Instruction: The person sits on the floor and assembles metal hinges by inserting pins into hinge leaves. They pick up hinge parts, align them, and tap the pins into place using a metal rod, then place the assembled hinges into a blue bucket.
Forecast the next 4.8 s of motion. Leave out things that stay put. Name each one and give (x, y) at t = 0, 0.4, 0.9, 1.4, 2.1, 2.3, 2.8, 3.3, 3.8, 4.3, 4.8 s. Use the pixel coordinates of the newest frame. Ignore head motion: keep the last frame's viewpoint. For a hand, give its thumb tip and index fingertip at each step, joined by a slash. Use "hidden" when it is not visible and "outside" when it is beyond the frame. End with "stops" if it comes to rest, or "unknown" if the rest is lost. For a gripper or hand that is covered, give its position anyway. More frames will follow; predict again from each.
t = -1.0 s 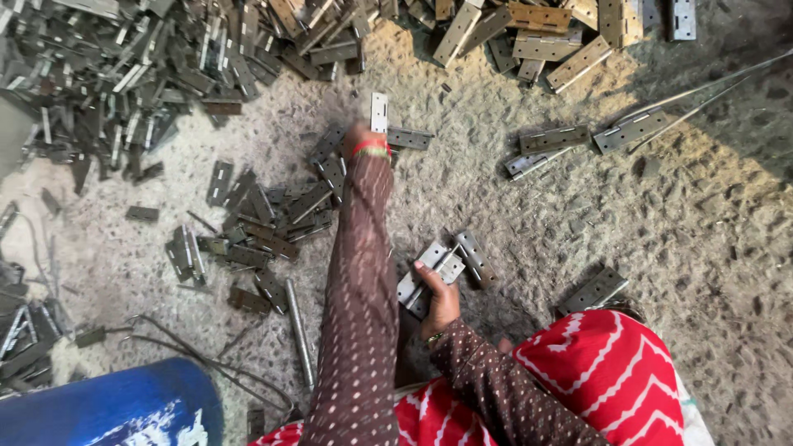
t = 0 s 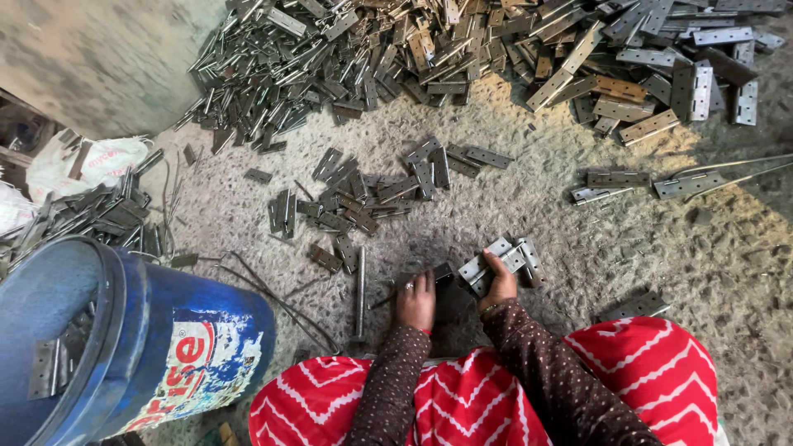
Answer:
bunch of steel hinges: (491, 265) (484, 261) (470, 261) (469, 261) (487, 252) (495, 246) (511, 240) (514, 239) (517, 239) stops
steel butt hinge: (436, 274) (419, 262) (437, 266) (442, 267) (456, 260) (461, 249) (477, 245) (485, 240) (487, 244) (487, 246) (491, 241)
folded grey steel hinge: (488, 157) (488, 157) (488, 157) (488, 157) (488, 157) (488, 157) (488, 157) (488, 157) (500, 168) (448, 200) (430, 270)
left hand: (421, 287)/(426, 264) (422, 279)/(412, 266) (432, 270)/(435, 248) (438, 273)/(438, 245) (459, 265)/(449, 244) (456, 231)/(455, 217) (491, 145)/(510, 136) (489, 136)/(500, 131) (494, 159)/(505, 154) (425, 209)/(440, 185) (425, 278)/(428, 259)
right hand: (489, 252)/(485, 251) (480, 249)/(474, 250) (467, 252)/(453, 251) (460, 256)/(451, 256) (476, 250)/(465, 246) (490, 242)/(475, 238) (506, 243)/(494, 238) (512, 240)/(503, 237) (514, 242)/(506, 240) (517, 243)/(505, 234) (517, 236)/(506, 226)

